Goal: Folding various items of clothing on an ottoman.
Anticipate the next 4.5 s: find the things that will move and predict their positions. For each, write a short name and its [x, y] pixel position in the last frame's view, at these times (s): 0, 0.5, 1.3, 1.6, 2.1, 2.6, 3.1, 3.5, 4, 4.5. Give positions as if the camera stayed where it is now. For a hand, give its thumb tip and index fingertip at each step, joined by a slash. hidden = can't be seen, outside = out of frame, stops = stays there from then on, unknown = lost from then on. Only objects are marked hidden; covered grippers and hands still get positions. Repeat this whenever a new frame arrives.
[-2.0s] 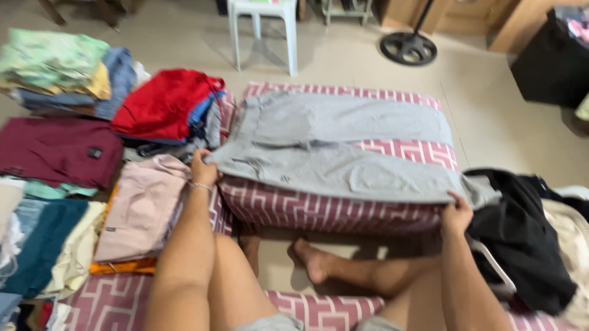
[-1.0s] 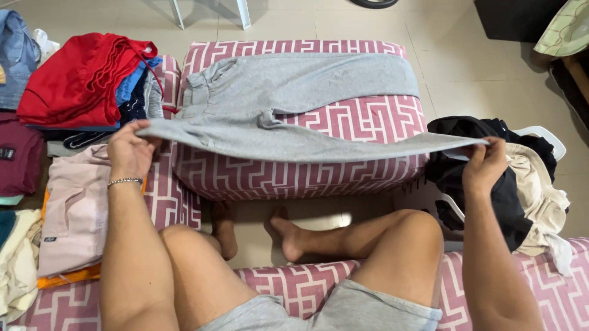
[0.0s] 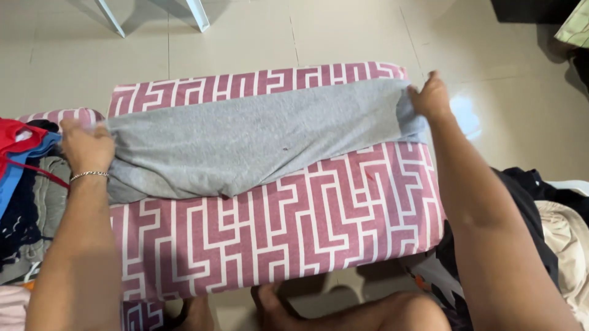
gray sweatpants: [262, 138] [255, 120] [261, 119] [253, 121] [260, 166] [255, 160] [252, 155] [257, 159] [229, 171] [236, 175]
left hand: [97, 128]/[77, 122] [126, 189]/[126, 158] [131, 175]/[121, 156] [117, 170]/[114, 161] [111, 220]/[114, 220] [169, 209]/[167, 200] [236, 170]/[236, 159] [248, 149]/[248, 145] [236, 152]/[243, 153] [231, 159]/[232, 155]
right hand: [410, 86]/[432, 73] [402, 114]/[397, 101] [424, 110]/[423, 107] [416, 126]/[416, 118] [423, 153]/[424, 147] [423, 131]/[408, 151] [410, 122]/[411, 124] [391, 81]/[400, 65] [235, 253]/[235, 241] [311, 202]/[318, 193]

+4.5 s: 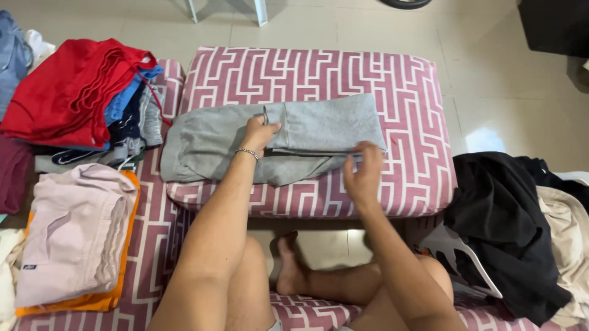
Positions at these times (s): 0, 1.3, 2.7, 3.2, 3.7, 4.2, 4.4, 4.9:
gray sweatpants: [281, 140] [289, 138] [280, 135] [309, 146] [300, 143] [302, 151] [296, 155] [297, 153]
left hand: [280, 125]/[280, 123] [285, 129]/[281, 122] [357, 88]/[357, 96] [291, 103]/[306, 110] [255, 127]/[259, 120] [257, 145]/[254, 142] [250, 155]/[246, 152] [316, 105]/[327, 94]
right hand: [349, 156]/[357, 147] [395, 138]/[391, 138] [259, 170]/[264, 139] [314, 183]/[318, 158] [304, 182]/[310, 160] [309, 197]/[318, 196] [312, 211]/[322, 210] [350, 172]/[354, 173]

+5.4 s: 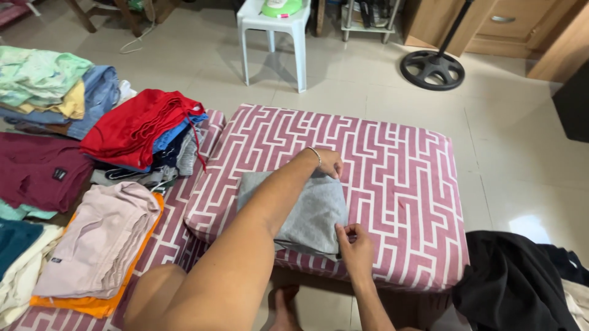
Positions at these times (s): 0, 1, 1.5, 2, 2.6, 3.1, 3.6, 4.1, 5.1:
gray sweatpants: [302, 211] [301, 209] [296, 207] [295, 207] [295, 208] [288, 208] [289, 206] [291, 208] [297, 199]
left hand: [335, 179]/[338, 177] [334, 166]/[337, 167] [351, 175]/[352, 174] [349, 193]/[341, 190] [354, 165]/[332, 171] [344, 164]/[332, 167] [298, 176]/[287, 159] [282, 191]/[263, 169] [260, 197]/[252, 198]
right hand: [338, 226]/[343, 233] [338, 227]/[343, 237] [338, 229]/[343, 239] [336, 230]/[342, 239] [335, 229]/[340, 239] [325, 233]/[334, 241] [312, 192]/[330, 172] [311, 196]/[330, 175] [330, 228]/[348, 212]

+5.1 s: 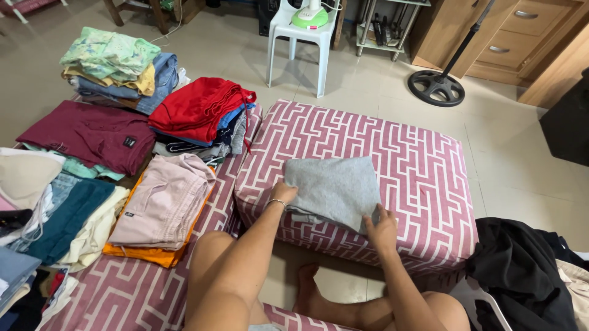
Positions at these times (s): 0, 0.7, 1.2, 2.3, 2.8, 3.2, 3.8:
gray sweatpants: [333, 191] [337, 191] [343, 190] [347, 201] [343, 203] [339, 207] [338, 205]
left hand: [297, 189]/[288, 190] [305, 173]/[305, 174] [323, 163]/[325, 161] [315, 187]/[316, 187] [310, 188]/[308, 186] [298, 190]/[291, 182] [312, 187]/[299, 198]
right hand: [365, 216]/[380, 203] [343, 222]/[346, 217] [311, 206]/[316, 204] [338, 216]/[346, 200] [337, 219]/[347, 200] [330, 252]/[348, 242] [357, 207]/[373, 189]

